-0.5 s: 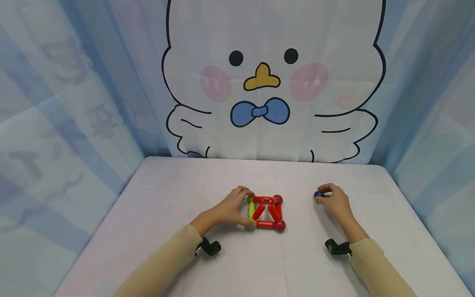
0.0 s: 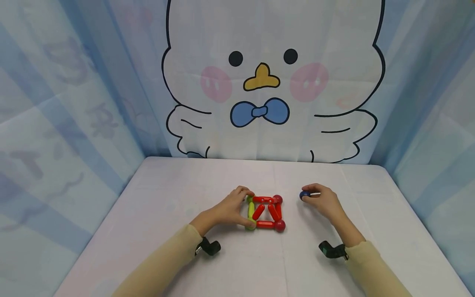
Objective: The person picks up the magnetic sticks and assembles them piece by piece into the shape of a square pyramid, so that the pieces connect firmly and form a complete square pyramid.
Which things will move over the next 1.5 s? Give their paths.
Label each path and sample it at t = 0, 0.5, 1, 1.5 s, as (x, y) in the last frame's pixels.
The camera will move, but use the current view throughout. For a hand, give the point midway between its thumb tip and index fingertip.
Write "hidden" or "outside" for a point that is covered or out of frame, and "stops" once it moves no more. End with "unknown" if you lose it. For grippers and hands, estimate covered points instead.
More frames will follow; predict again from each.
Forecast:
blue magnetic ball: (304, 196) (283, 195) (266, 201) (266, 200)
right hand: (303, 193) (282, 193) (270, 192) (275, 199)

